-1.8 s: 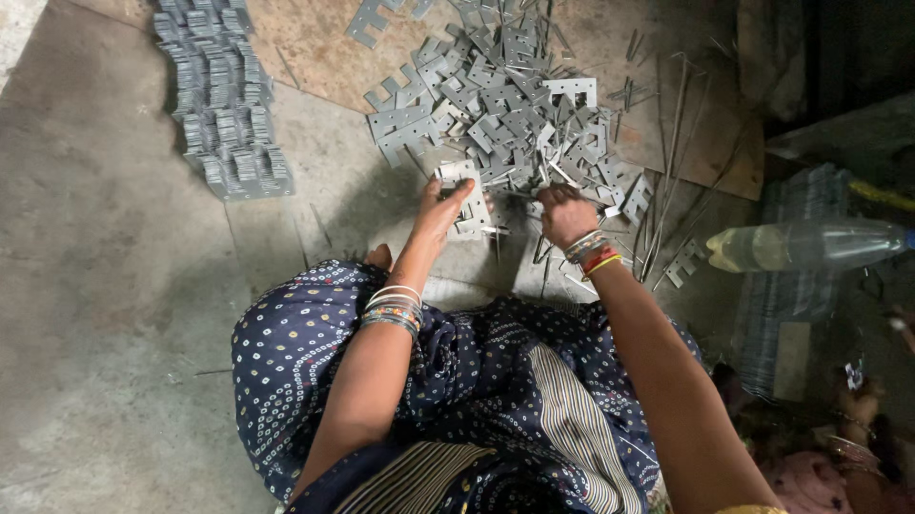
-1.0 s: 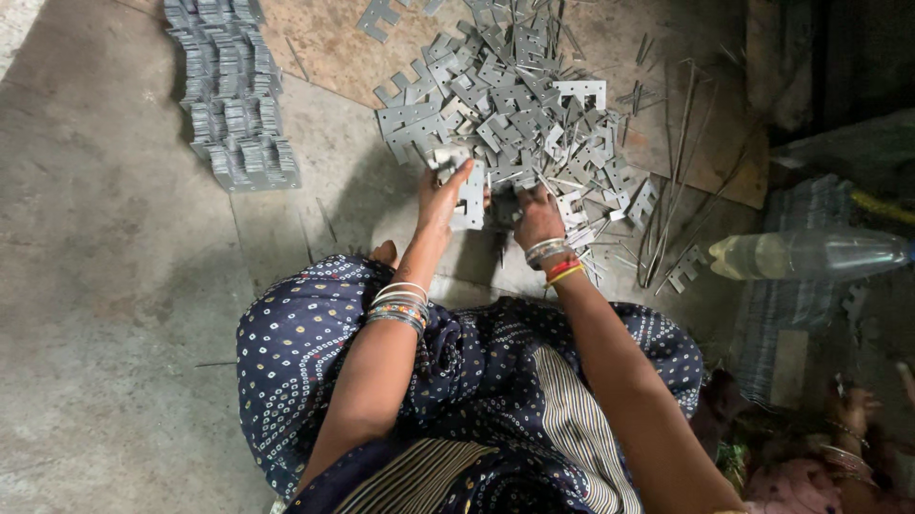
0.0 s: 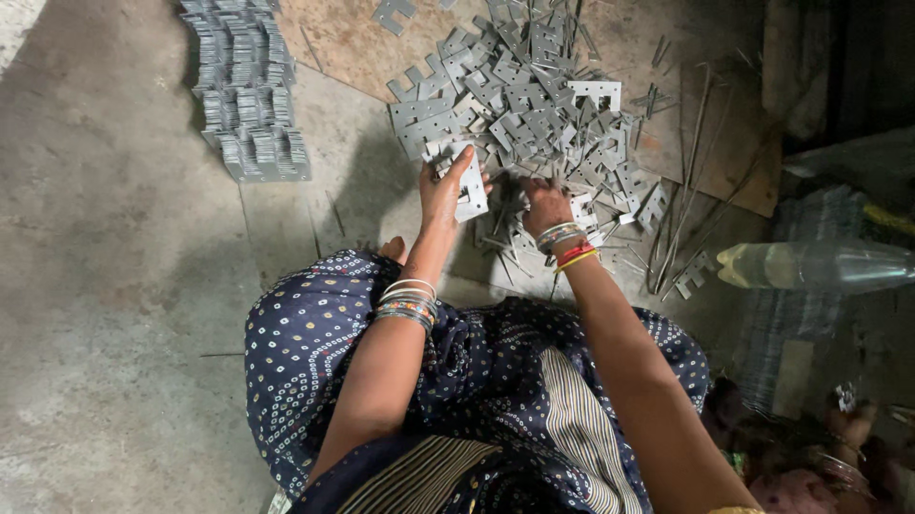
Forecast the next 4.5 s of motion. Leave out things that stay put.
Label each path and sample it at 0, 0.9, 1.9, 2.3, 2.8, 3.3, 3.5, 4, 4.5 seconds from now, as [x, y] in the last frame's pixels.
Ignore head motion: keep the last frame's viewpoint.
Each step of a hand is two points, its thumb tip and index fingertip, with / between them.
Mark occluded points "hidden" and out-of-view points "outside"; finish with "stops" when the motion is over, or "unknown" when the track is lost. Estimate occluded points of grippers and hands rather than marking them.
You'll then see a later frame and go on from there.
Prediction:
left hand: [470, 150]/[458, 147] [430, 137]/[477, 152] [443, 136]/[477, 147] [435, 133]/[463, 148] [455, 131]/[480, 152] [449, 134]/[490, 153] [437, 132]/[482, 146] [420, 133]/[480, 144] [423, 136]/[477, 146]
right hand: [529, 213]/[522, 182] [513, 212]/[513, 189] [516, 209]/[515, 191] [549, 186]/[549, 166] [555, 180]/[551, 161] [515, 218]/[532, 203] [521, 219]/[538, 201] [508, 216]/[531, 188] [504, 223]/[516, 197]

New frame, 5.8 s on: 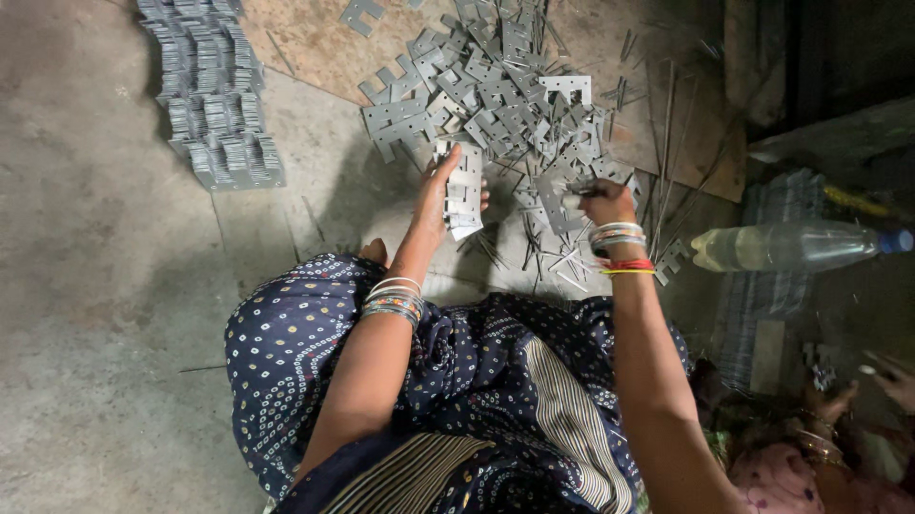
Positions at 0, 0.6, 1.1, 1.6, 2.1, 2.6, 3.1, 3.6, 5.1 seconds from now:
left hand: [455, 149]/[474, 164] [423, 142]/[481, 159] [445, 142]/[479, 164] [443, 144]/[476, 166] [444, 139]/[468, 155] [438, 134]/[463, 151] [437, 133]/[455, 148] [444, 134]/[465, 152] [437, 134]/[465, 159]
right hand: [586, 201]/[582, 190] [565, 200]/[567, 181] [543, 226]/[555, 204] [533, 223]/[549, 197] [539, 229]/[545, 203] [511, 225]/[524, 205] [479, 245]/[484, 230] [534, 244]/[529, 232] [550, 260]/[545, 250]

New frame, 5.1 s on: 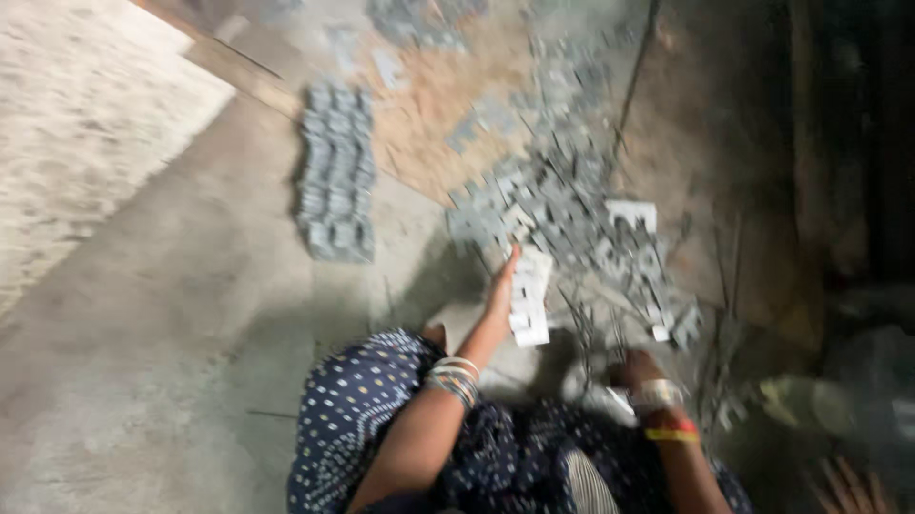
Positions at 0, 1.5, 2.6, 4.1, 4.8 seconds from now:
stack of E-shaped metal plates: [530, 296] [529, 308] [537, 307] [541, 319] [541, 310]
left hand: [514, 245]/[536, 267] [512, 263]/[539, 283] [543, 272]/[546, 284] [537, 265]/[549, 281] [559, 283]/[552, 288]
right hand: [610, 369]/[605, 358] [678, 346]/[697, 341] [646, 304]/[661, 289] [642, 299]/[642, 272] [664, 341]/[673, 330]

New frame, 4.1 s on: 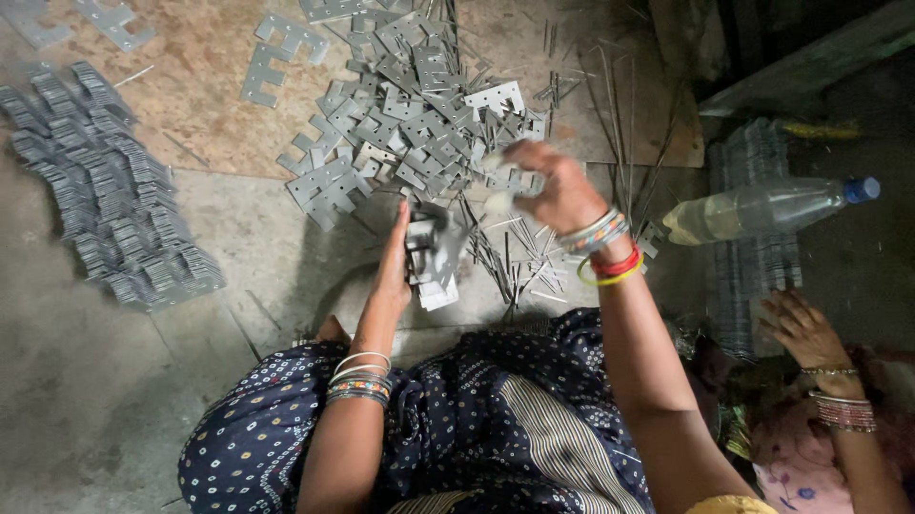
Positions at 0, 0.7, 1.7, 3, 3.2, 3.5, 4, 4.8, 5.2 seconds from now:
stack of E-shaped metal plates: [432, 261] [427, 253] [431, 255] [427, 247] [424, 252] [414, 241] stops
shiny E-shaped metal plate: [495, 97] [495, 97] [495, 97] [495, 97] [495, 97] [488, 100] [504, 195] hidden hidden
left hand: [405, 205]/[429, 215] [433, 219]/[433, 223] [418, 219]/[426, 216] [418, 221]/[417, 217] [406, 219]/[420, 221] [386, 206]/[409, 206] [380, 200]/[404, 201] [399, 210]/[399, 207] [405, 210]/[397, 208]
right hand: [526, 202]/[517, 172] [569, 222]/[575, 209] [522, 201]/[518, 179] [515, 226]/[519, 211] [530, 170]/[535, 147] [519, 116]/[506, 87] [525, 196]/[529, 185] [497, 208]/[486, 187] [512, 217]/[505, 207]

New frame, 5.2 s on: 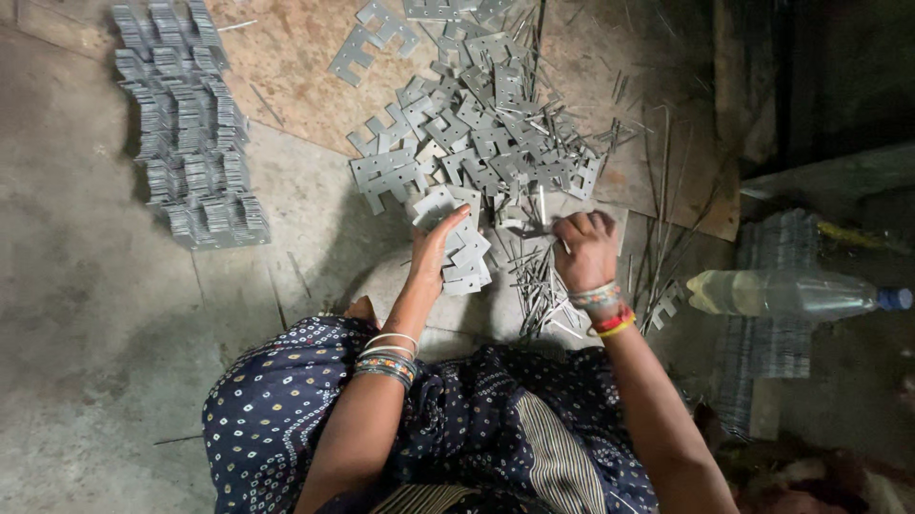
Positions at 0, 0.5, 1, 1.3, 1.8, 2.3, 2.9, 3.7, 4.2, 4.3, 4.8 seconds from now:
left hand: [461, 211]/[450, 207] [465, 215]/[477, 216] [461, 214]/[459, 208] [446, 201]/[461, 202] [456, 212]/[467, 204] [443, 203]/[461, 210] [453, 204]/[458, 197] [443, 204]/[440, 200] [439, 204]/[446, 207] [440, 205]/[446, 204] [451, 204]/[472, 205]
right hand: [556, 242]/[553, 230] [559, 196]/[548, 166] [560, 236]/[563, 214] [544, 222]/[542, 196] [519, 162]/[507, 134] [537, 226]/[539, 203] [531, 232]/[532, 207] [497, 239]/[494, 202] [514, 248]/[508, 220] [528, 241]/[524, 218] [486, 301]/[474, 294]

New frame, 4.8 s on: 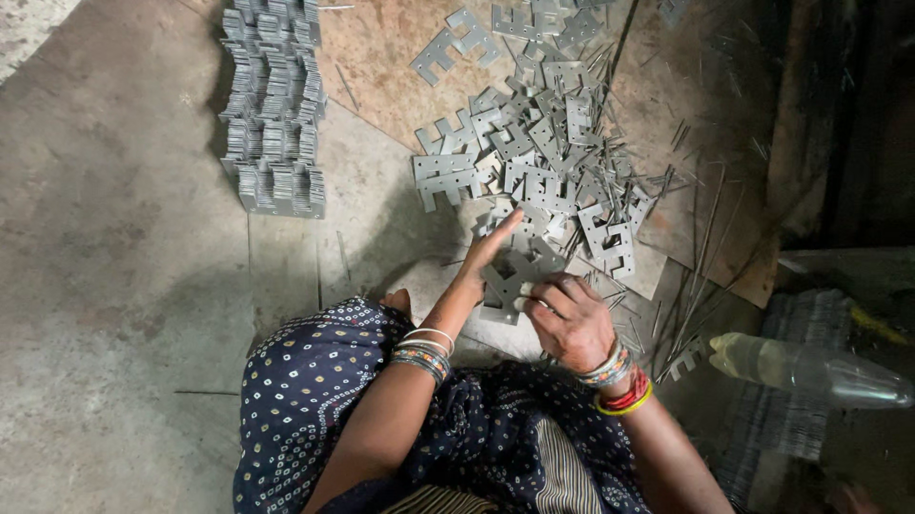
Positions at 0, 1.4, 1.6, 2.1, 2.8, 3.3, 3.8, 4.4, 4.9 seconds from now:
stack of E-shaped metal plates: [515, 264] [497, 250] [494, 246] [505, 245] [509, 251] [509, 252] [512, 252] [509, 255] [509, 260]
left hand: [514, 214]/[527, 220] [494, 208]/[499, 209] [473, 198]/[495, 205] [502, 205]/[505, 203] [508, 210]/[514, 210] [509, 213]/[524, 225] [499, 207]/[511, 211] [510, 209]/[521, 213] [516, 217]/[523, 222]
right hand: [540, 313]/[531, 303] [561, 217]/[560, 181] [554, 227]/[548, 194] [595, 239]/[589, 220] [582, 245]/[585, 226] [543, 214]/[557, 189] [601, 217]/[601, 195] [608, 250]/[607, 224] [541, 259]/[565, 253]

